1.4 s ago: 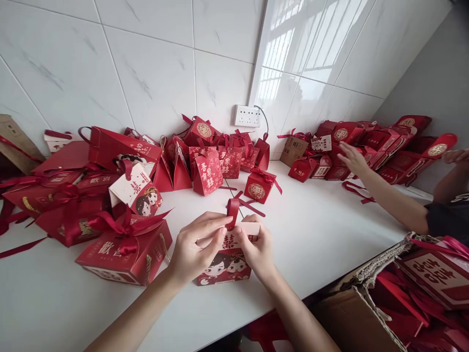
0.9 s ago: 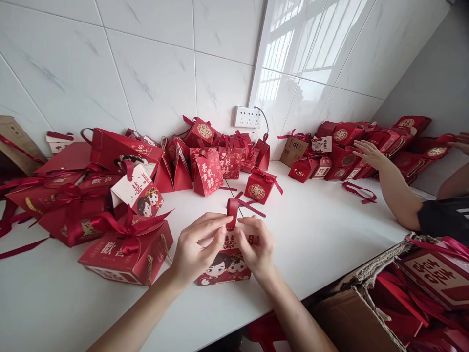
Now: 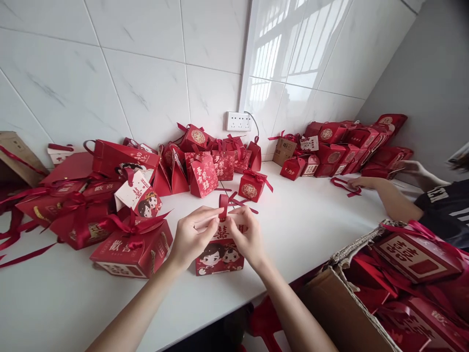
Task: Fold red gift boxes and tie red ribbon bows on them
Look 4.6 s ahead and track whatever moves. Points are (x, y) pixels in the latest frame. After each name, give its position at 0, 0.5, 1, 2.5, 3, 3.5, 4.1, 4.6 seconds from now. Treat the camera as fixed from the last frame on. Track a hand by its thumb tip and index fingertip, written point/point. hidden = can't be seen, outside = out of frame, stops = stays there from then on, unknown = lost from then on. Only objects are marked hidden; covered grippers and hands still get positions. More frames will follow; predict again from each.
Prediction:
red and cream gift box with cartoon couple: (220, 248) (245, 320) (258, 285) (281, 284) hidden hidden (373, 290) (412, 317)
left hand: (219, 219)/(225, 212) (219, 245)/(219, 207) outside/(236, 271) (276, 342)/(257, 284) unknown
right hand: (229, 219)/(230, 220) (256, 234)/(247, 235) (294, 223)/(283, 219) (357, 324)/(304, 264) unknown

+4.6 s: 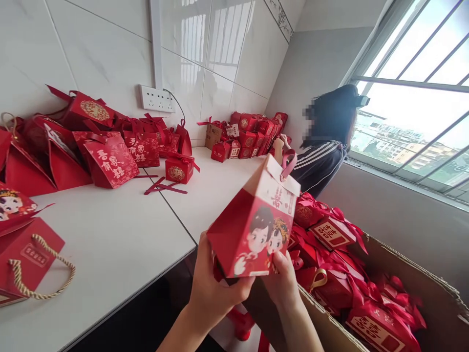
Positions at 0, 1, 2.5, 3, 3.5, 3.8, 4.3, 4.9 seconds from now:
red and cream gift box with cartoon couple: (256, 223) (385, 240) hidden hidden hidden hidden hidden hidden
red gift box with bow and rope handles: (26, 256) (26, 256) (26, 256) (26, 256) (26, 256) outside outside (7, 305)
left hand: (250, 268)/(227, 232) (268, 256)/(260, 226) (253, 254)/(251, 234) (260, 265)/(254, 237) (134, 320)/(152, 299) outside (6, 283)/(13, 253) (2, 289)/outside
right hand: (271, 249)/(257, 229) (393, 262)/(385, 250) unknown

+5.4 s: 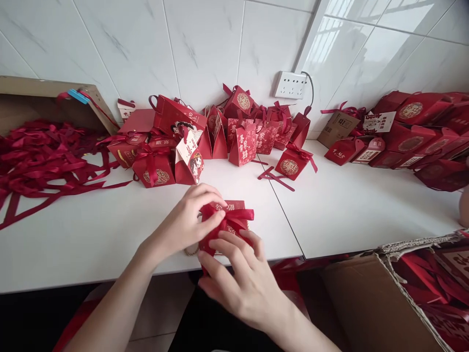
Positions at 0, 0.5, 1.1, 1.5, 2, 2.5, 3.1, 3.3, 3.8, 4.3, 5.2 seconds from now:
red gift box with bow and rope handles: (224, 227) (225, 227) (226, 227) (226, 232) (225, 233) (230, 230) (235, 227) (235, 228) (234, 228) stops
left hand: (219, 212)/(221, 213) (226, 215)/(223, 219) (226, 214)/(222, 219) (205, 197)/(200, 207) (206, 209)/(194, 228) (205, 211)/(198, 222) (229, 209)/(229, 216) (232, 218)/(230, 219) (230, 217)/(228, 220) (233, 217)/(231, 221) (226, 206)/(224, 198)
right hand: (209, 273)/(202, 257) (215, 257)/(204, 256) (201, 264)/(191, 267) (270, 198)/(271, 226) (246, 209)/(258, 226) (269, 209)/(263, 223) (210, 256)/(202, 243) (209, 244)/(199, 235) (204, 248)/(195, 245) (197, 282)/(198, 267) (292, 228)/(274, 231)

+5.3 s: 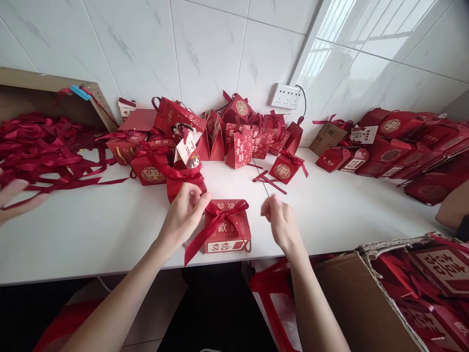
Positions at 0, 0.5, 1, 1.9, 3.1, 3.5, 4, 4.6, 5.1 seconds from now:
red gift box with bow and rope handles: (227, 227) (225, 225) (230, 225) (233, 226) (242, 231) (292, 221) (330, 254) hidden hidden
left hand: (209, 193)/(204, 197) (206, 207)/(201, 220) (205, 197)/(203, 199) (234, 213)/(231, 218) (222, 232)/(220, 219) (244, 246)/(250, 237) (239, 232)/(238, 227) (451, 338)/(455, 346) outside
right hand: (273, 194)/(264, 219) (248, 208)/(253, 224) (282, 206)/(268, 220) (251, 239)/(254, 274) (249, 253)/(255, 198) (320, 235)/(288, 214) (308, 271)/(363, 248) unknown

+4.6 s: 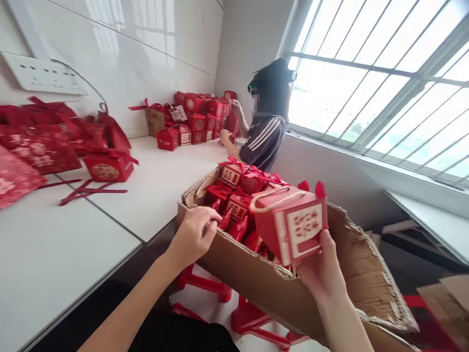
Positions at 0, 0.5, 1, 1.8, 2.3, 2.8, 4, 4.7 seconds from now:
red gift box with bow and rope handles: (289, 225) (323, 228) (345, 225) (296, 201) (293, 203) (234, 187) hidden hidden
left hand: (212, 221)/(218, 221) (224, 234)/(223, 241) (224, 234)/(223, 241) (225, 232)/(224, 241) (225, 235)/(227, 239) (55, 277)/(68, 267) outside outside
right hand: (312, 229)/(290, 211) (331, 244)/(345, 217) (352, 230)/(359, 213) (297, 204)/(303, 195) (294, 214)/(297, 206) unknown

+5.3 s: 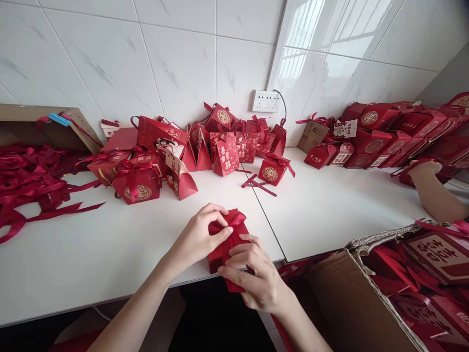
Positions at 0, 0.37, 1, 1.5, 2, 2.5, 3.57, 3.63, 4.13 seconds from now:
red hexagonal gift box with gold emblem and bow: (229, 244) (231, 242) (227, 238) (221, 241) (227, 240) (237, 233) outside outside hidden
left hand: (229, 227)/(225, 232) (231, 226)/(226, 232) (219, 215)/(221, 205) (205, 224)/(194, 244) (207, 225)/(200, 244) (198, 218)/(199, 233) (439, 332)/(441, 316) (426, 300)/(454, 313) unknown
right hand: (238, 270)/(217, 271) (274, 243)/(260, 257) (254, 208)/(255, 221) (238, 214)/(244, 228) (245, 215)/(252, 230) (247, 246)/(252, 203) unknown

